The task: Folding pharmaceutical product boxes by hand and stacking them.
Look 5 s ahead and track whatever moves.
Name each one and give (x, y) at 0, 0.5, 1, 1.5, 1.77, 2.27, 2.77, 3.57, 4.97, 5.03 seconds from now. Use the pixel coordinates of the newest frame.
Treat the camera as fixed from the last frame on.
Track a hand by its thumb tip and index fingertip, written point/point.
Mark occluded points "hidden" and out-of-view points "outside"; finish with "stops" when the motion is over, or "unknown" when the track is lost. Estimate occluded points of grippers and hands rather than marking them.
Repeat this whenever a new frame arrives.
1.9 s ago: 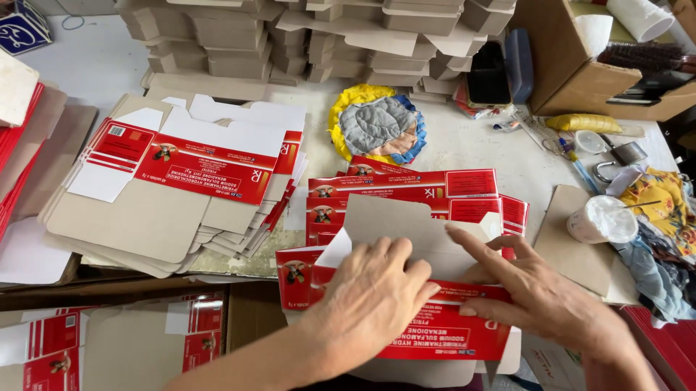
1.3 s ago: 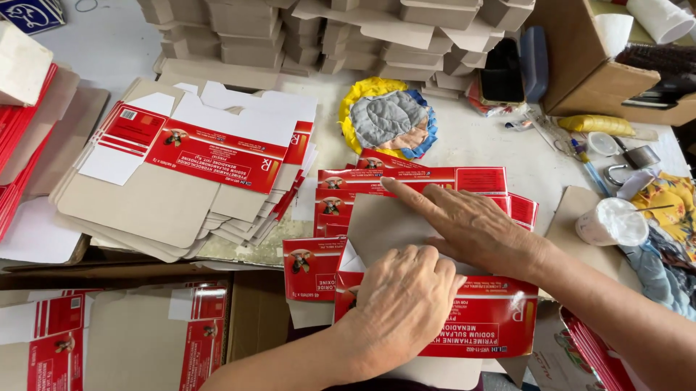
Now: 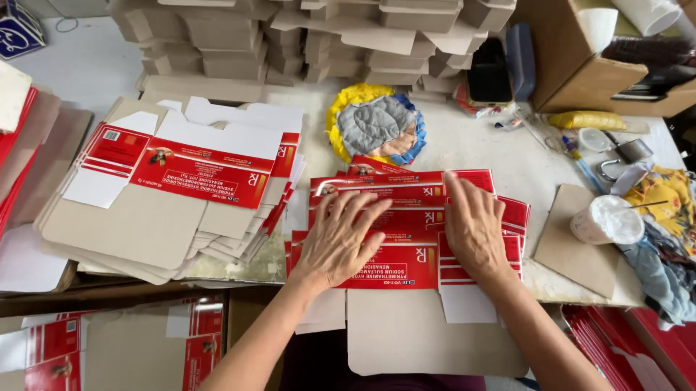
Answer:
red and white medicine carton: (405, 280) (374, 285) (333, 291) (333, 291) (333, 291) (333, 291) (333, 291) (333, 291) hidden hidden
red and white medicine carton: (161, 185) (161, 185) (161, 185) (151, 182) (164, 176) (193, 163) (280, 202) (449, 279) (390, 282) (392, 280)
left hand: (382, 233)/(385, 197) (383, 232)/(383, 198) (387, 229)/(382, 189) (394, 236)/(382, 189) (391, 236)/(381, 190) (380, 232)/(382, 200) (325, 196)/(314, 167) (332, 225)/(341, 210) (284, 226)/(313, 215) (279, 224)/(312, 213)
right hand: (449, 204)/(454, 168) (353, 193)/(341, 132) (266, 174)/(273, 113) (241, 174)/(266, 107) (251, 177)/(267, 105) (302, 121)/(333, 52) unknown

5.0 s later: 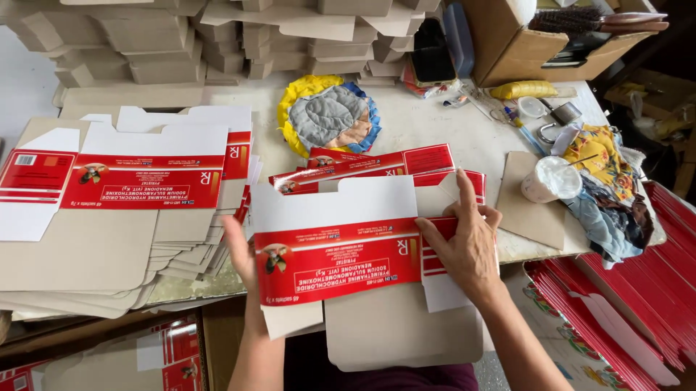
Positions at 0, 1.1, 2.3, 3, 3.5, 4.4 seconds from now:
red and white medicine carton: (364, 269) (387, 267) (389, 262) (386, 265) (386, 266) (388, 289)
left hand: (241, 230)/(275, 214) (367, 273)/(306, 223) (365, 271)/(310, 219) (359, 269)/(306, 237) (366, 268)/(317, 248) (358, 221)/(368, 192)
right hand: (420, 225)/(463, 170) (437, 226)/(485, 165) (531, 198)/(526, 177) (432, 210)/(417, 184) (361, 226)/(331, 222) (471, 253)/(560, 210)

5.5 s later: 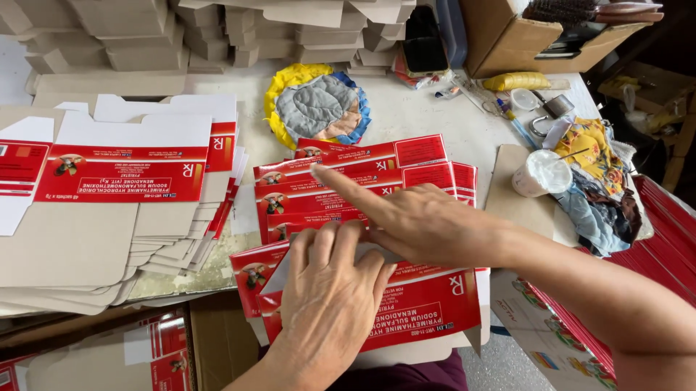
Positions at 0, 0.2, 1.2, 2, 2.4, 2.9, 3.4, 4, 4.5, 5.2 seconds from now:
red and white medicine carton: (375, 293) (382, 284) (346, 282) (287, 285) (287, 285) (287, 285) (287, 285) (287, 285) hidden hidden
red and white medicine carton: (87, 195) (87, 195) (87, 195) (94, 187) (96, 186) (131, 169) (483, 190) (450, 248) (366, 253) (353, 269)
left hand: (395, 265)/(371, 258) (397, 265)/(378, 259) (328, 224)/(335, 178) (336, 217)/(329, 189) (345, 218)/(328, 177) (329, 212)/(327, 186) (296, 201)/(284, 164) (321, 214)/(316, 180) (259, 204)/(271, 190) (207, 229)/(261, 226)
right hand: (372, 239)/(332, 173) (407, 242)/(371, 169) (412, 185)/(396, 141) (189, 151)/(209, 85) (179, 157)/(192, 79) (194, 125)/(216, 49) (435, 116)/(464, 36) (507, 167)/(556, 91) (452, 204)/(477, 123) (403, 228)/(433, 158)

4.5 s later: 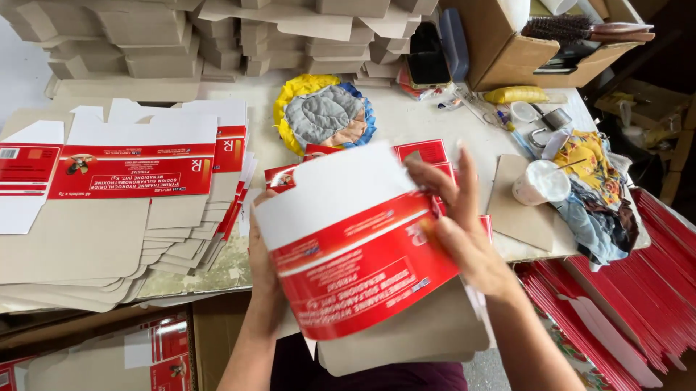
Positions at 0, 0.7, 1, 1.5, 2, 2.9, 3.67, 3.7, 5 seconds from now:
red and white medicine carton: (370, 266) (358, 282) (359, 278) (363, 269) (385, 266) (381, 268) (374, 269) (374, 269) (397, 299)
left hand: (269, 215)/(280, 202) (217, 238)/(270, 237) (283, 257)/(262, 224) (283, 233)/(238, 180) (347, 270)/(287, 221) (345, 273)/(297, 226) (353, 268)/(301, 248) (352, 268)/(301, 248) (414, 310)/(391, 307)
right hand: (456, 220)/(481, 144) (407, 243)/(438, 175) (405, 244)/(442, 182) (404, 241)/(444, 184) (424, 242)/(491, 171) (500, 214)/(475, 207) (354, 240)/(314, 224) (367, 234)/(333, 215) (404, 264)/(399, 167)

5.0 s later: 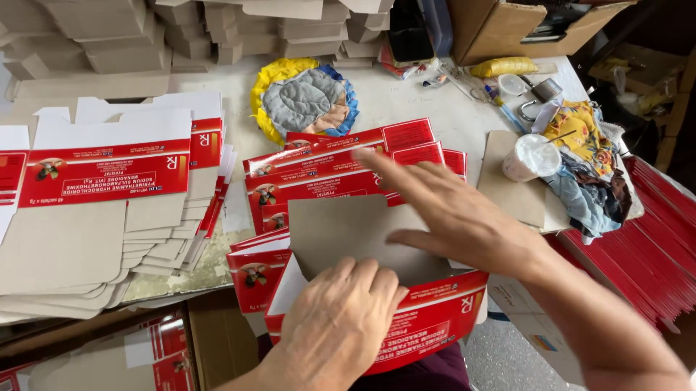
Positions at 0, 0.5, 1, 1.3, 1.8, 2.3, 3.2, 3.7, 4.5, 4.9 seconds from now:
red and white medicine carton: (381, 288) (383, 289) (360, 268) (363, 262) (366, 255) (363, 254) (363, 254) hidden hidden hidden
red and white medicine carton: (76, 198) (76, 198) (76, 198) (76, 198) (76, 198) (60, 195) (397, 246) (386, 258) (354, 261) (367, 257)
left hand: (400, 296)/(377, 296) (399, 270)/(377, 259) (324, 225)/(318, 195) (346, 230)/(336, 184) (351, 228)/(342, 183) (349, 229)/(338, 185) (328, 216)/(305, 178) (255, 231)/(278, 196) (266, 236)/(232, 185) (339, 264)/(272, 216)
right hand: (387, 251)/(373, 150) (429, 236)/(406, 146) (404, 193)/(396, 156) (407, 182)/(387, 144) (200, 194)/(178, 130) (163, 174)/(182, 101) (516, 199)/(557, 132) (498, 164)/(505, 128) (402, 200)/(423, 150) (416, 197)/(460, 136)

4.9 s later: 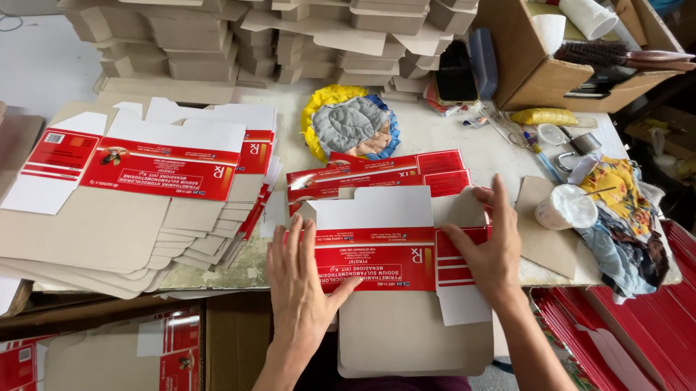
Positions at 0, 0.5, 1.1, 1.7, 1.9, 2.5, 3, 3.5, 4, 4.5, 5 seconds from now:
red and white medicine carton: (394, 277) (394, 276) (394, 276) (403, 271) (400, 273) (398, 268) (373, 285) (389, 297) (411, 304) (389, 300) (380, 286)
left hand: (362, 280)/(308, 225) (364, 279)/(319, 224) (363, 280)/(319, 226) (362, 281)/(320, 229) (364, 278)/(321, 247) (369, 278)/(327, 254) (361, 269)/(377, 229) (386, 241)/(384, 226) (424, 298)/(403, 297) (379, 272)/(366, 280) (365, 262)/(349, 208)
right hand: (446, 226)/(497, 175) (590, 214)/(579, 190) (518, 212)/(511, 196) (510, 219)/(496, 204) (523, 218)/(523, 212) (373, 235)/(339, 223) (464, 250)/(535, 213) (447, 303)/(458, 220) (402, 240)/(364, 181) (493, 242)/(485, 175) (431, 217)/(427, 174)

